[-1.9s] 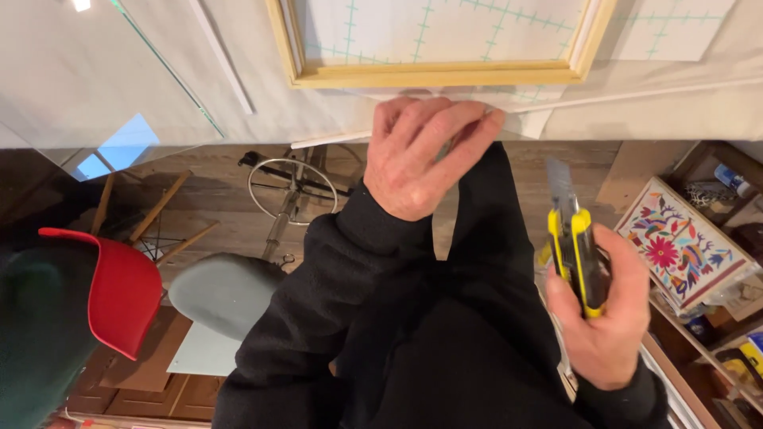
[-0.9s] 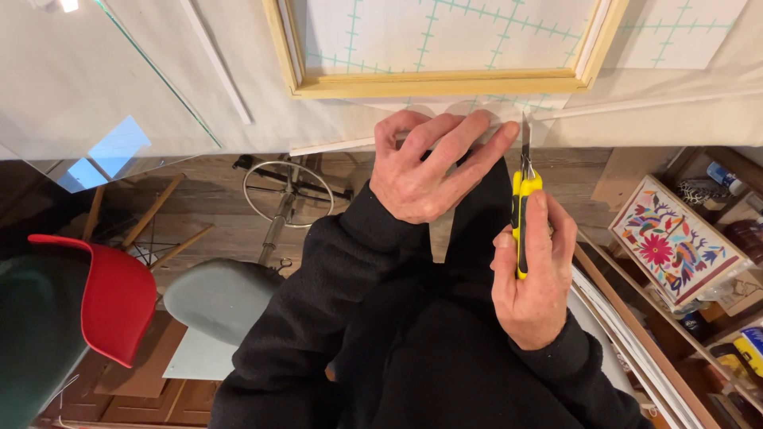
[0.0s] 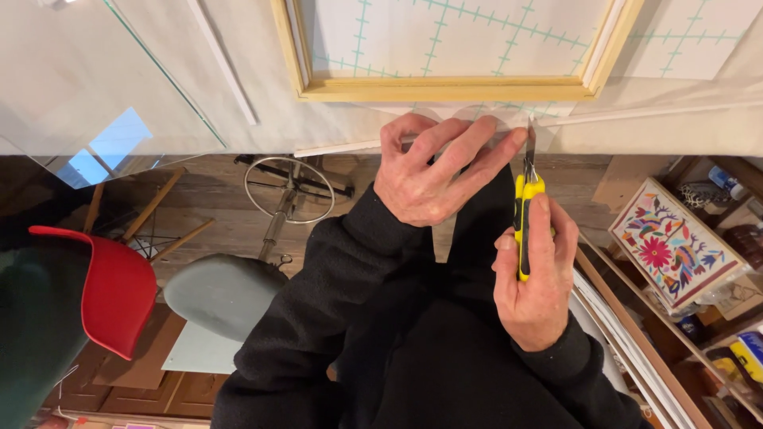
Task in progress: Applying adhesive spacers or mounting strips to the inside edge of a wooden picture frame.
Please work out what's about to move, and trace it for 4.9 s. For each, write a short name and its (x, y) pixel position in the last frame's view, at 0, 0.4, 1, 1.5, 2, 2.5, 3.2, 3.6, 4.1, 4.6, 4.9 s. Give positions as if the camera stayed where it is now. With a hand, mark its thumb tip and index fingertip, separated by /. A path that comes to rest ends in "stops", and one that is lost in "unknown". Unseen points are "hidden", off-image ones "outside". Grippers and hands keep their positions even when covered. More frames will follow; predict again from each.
yellow and black utility knife: (527, 205) (528, 206) (528, 205) (541, 210) (530, 208) (525, 207) (528, 203) (527, 192) (527, 184) (525, 186) (572, 224)
left hand: (485, 145)/(520, 128) (487, 145)/(519, 125) (485, 147)/(518, 126) (480, 146)/(521, 125) (481, 147)/(518, 124) (480, 146)/(515, 125) (479, 148)/(511, 126) (489, 152)/(516, 126) (490, 151)/(514, 127) (489, 154)/(513, 129) (490, 165)/(516, 133)
right hand: (510, 240)/(540, 195) (510, 240)/(541, 195) (513, 241)/(541, 193) (518, 243)/(554, 204) (514, 240)/(544, 198) (512, 240)/(541, 196) (510, 239)/(546, 194) (510, 231)/(544, 185) (511, 228)/(540, 182) (510, 229)/(538, 186) (538, 250)/(592, 203)

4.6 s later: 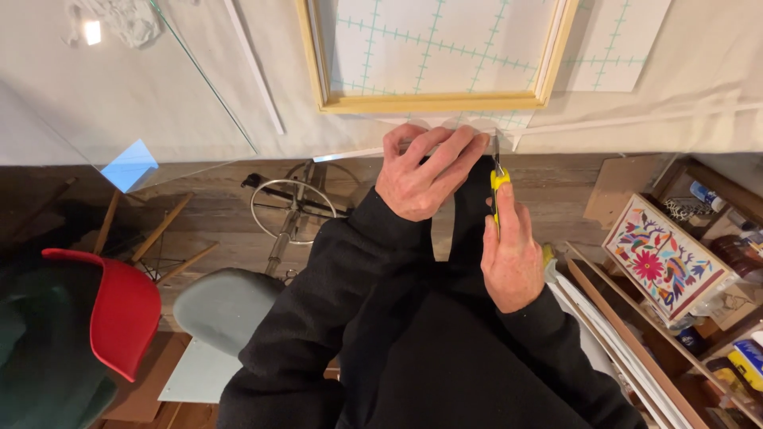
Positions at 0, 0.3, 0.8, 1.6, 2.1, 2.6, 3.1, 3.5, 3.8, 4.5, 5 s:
yellow and black utility knife: (497, 185) (537, 215) (595, 267) outside outside outside hidden hidden hidden hidden hidden
thin white spacer strip: (403, 148) (404, 151) (394, 220) outside outside outside outside outside outside outside outside
left hand: (465, 157)/(480, 134) (465, 165)/(481, 138) (456, 208)/(468, 193) outside outside outside outside outside outside outside outside
right hand: (488, 222)/(507, 184) (512, 239)/(552, 197) (579, 271)/(608, 235) outside outside outside outside outside outside outside outside

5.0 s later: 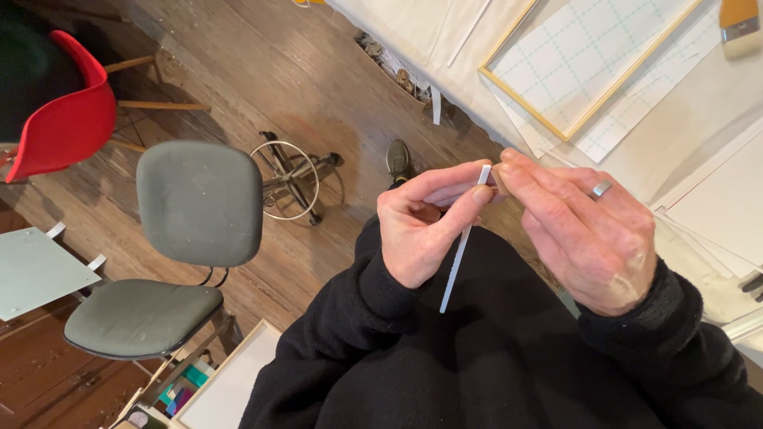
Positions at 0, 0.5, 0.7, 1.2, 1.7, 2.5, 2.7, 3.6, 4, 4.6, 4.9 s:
yellow and black utility knife: hidden (580, 211) (594, 209) (597, 217) (595, 239) (604, 233) (609, 217) (603, 333) (596, 340) (570, 274) (537, 234)
thin white spacer strip: (463, 241) (461, 245) (461, 245) (513, 209) (461, 190) (470, 179) (502, 170) (556, 286) (546, 298) (510, 238) (475, 199)
clear adhesive backing film: hidden hidden hidden hidden hidden (485, 197) (412, 151) hidden hidden hidden hidden
left hand: (479, 195)/(485, 166) (481, 195)/(490, 170) (486, 201)/(494, 179) (504, 224)/(504, 206) (495, 230)/(490, 207) (467, 202)/(459, 189) (401, 149)/(398, 146) (403, 79)/(397, 80) unknown
right hand: (534, 197)/(511, 162) (545, 183)/(541, 157) (531, 186)/(530, 164) (526, 206)/(538, 192) (512, 211)/(529, 197) (531, 201)/(554, 194) (580, 184)/(590, 181) (625, 311)/(626, 306) (606, 323)/(608, 321) (557, 254)/(562, 249) (516, 208)/(519, 203)

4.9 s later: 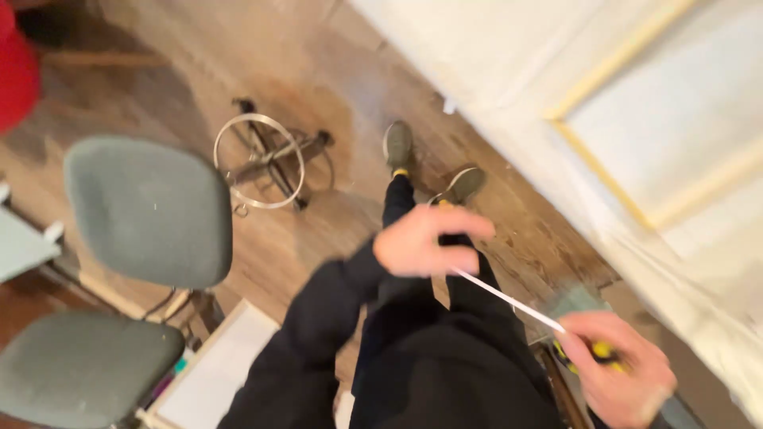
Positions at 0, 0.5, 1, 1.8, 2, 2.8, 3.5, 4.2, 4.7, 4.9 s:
yellow and black utility knife: (593, 353) outside outside outside stops
thin white spacer strip: (509, 299) (586, 285) (668, 246) (694, 175) (678, 167) (632, 202) (583, 233) (583, 248) (532, 284) (551, 299)
left hand: (471, 250)/(484, 222) (592, 296)/(632, 283) (651, 266)/(704, 246) (686, 194)/(745, 175) (622, 147)/(660, 108) (610, 208)/(618, 183) (580, 253)/(596, 221) (480, 204)/(498, 200) (477, 254)/(487, 247) (459, 250)/(468, 247)
right hand: (567, 326)/(573, 323) outside outside (747, 241)/outside (733, 237)/(750, 231) (710, 265)/(741, 258) (656, 278)/(725, 270) (628, 302)/(692, 276) (544, 309)/(576, 298) (574, 323)/(604, 313)

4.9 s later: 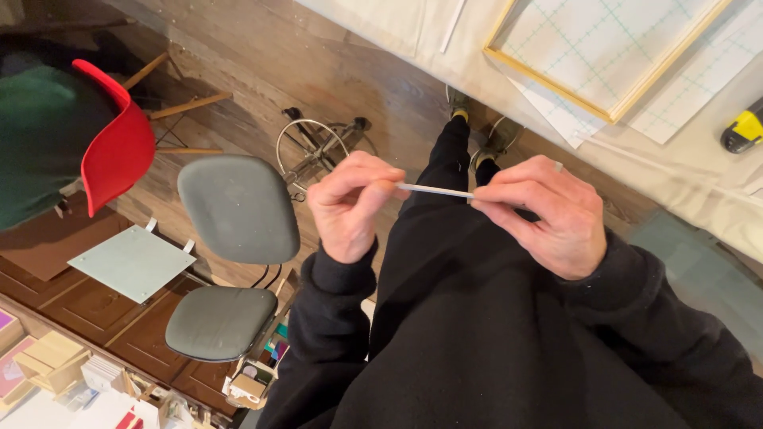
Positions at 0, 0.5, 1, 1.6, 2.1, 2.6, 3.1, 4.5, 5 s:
thin white spacer strip: (453, 193) (429, 206) (411, 221) (402, 219) (410, 226) (426, 220) (398, 234) (332, 317) (303, 338)
left hand: (390, 180)/(394, 176) (374, 201)/(375, 196) (371, 206)/(374, 202) (321, 201)/(327, 202) (366, 214)/(370, 210) (338, 202)/(344, 202) (362, 222)/(363, 218) (330, 310)/(320, 307) (286, 331)/(270, 327)
right hand: (477, 206)/(483, 191) (447, 210)/(451, 194) (426, 233)/(427, 219) (509, 233)/(511, 222) (417, 237)/(421, 225) (516, 243)/(516, 233) (401, 243)/(403, 232) (341, 327)/(334, 325) (316, 346)/(305, 329)

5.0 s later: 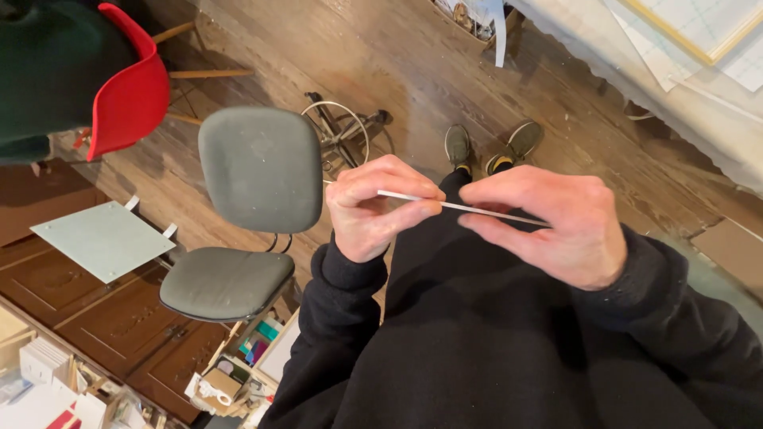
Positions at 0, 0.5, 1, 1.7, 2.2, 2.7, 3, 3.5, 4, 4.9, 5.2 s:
thin white spacer strip: (463, 207) (431, 219) (430, 222) (434, 211) (418, 201) (425, 203) (428, 202) (450, 196) (448, 198) (452, 199) (458, 203)
left hand: (436, 203)/(429, 188) (420, 225)/(410, 207) (420, 233)/(409, 214) (422, 222)/(413, 204) (386, 208)/(371, 196) (416, 209)/(404, 194) (409, 207)/(396, 192) (410, 197)/(398, 183) (419, 203)/(409, 187) (416, 185)/(410, 174) (409, 187)/(402, 177)
right hand: (475, 218)/(477, 189) (447, 225)/(452, 203) (451, 223)/(448, 208) (452, 210)/(455, 196) (521, 195)/(522, 184) (446, 210)/(446, 189) (495, 202)/(495, 186) (529, 188)/(525, 170) (485, 201)/(489, 187) (475, 227)/(486, 202) (486, 222)/(497, 211)

